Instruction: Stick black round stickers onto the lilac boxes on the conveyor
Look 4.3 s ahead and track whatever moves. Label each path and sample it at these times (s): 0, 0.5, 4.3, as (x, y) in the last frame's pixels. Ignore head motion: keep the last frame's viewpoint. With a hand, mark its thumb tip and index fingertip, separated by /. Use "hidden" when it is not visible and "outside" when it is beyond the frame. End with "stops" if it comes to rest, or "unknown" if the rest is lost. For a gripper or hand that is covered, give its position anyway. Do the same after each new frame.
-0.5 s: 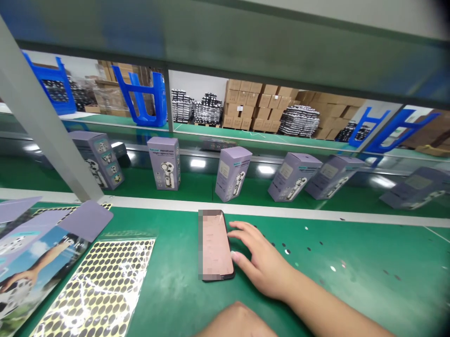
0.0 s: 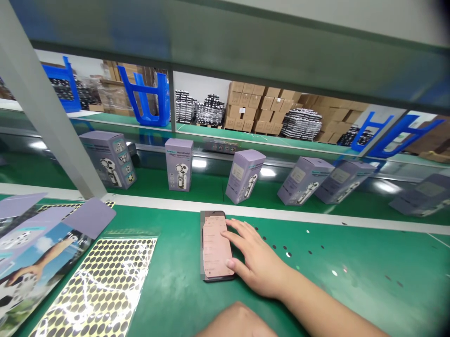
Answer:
right hand: (228, 264)/(222, 233) (258, 241)/(249, 238) (231, 244)/(225, 231)

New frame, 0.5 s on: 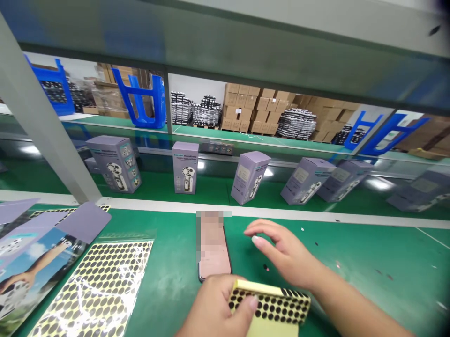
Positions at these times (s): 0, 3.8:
left hand: (256, 302)/(256, 306) (268, 322)/outside
right hand: (252, 241)/(243, 238) (226, 244)/(220, 232)

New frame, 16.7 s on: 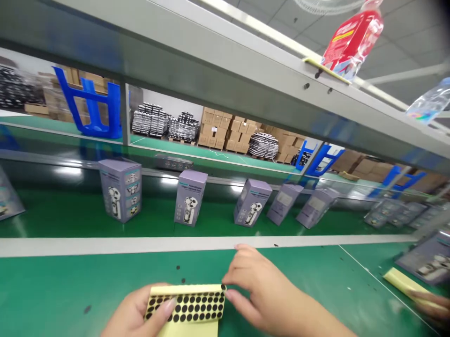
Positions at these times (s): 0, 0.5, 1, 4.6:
right hand: (234, 293)/(226, 292) (264, 204)/(263, 208) (250, 214)/(244, 205) outside/(61, 230)

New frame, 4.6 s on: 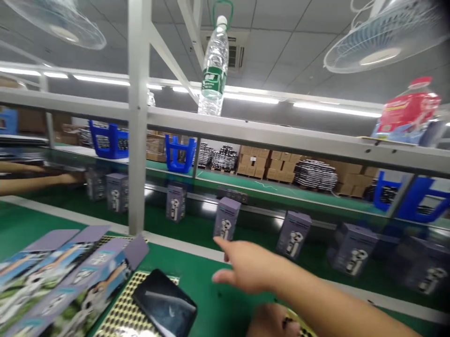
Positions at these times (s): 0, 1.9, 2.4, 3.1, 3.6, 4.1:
black smartphone: (165, 303) (251, 120) hidden hidden hidden hidden
right hand: (216, 278)/(216, 236) (249, 112)/(258, 112) (276, 292)/(274, 290) (285, 212)/(286, 215) (274, 276)/(271, 272) (265, 254)/(263, 259)

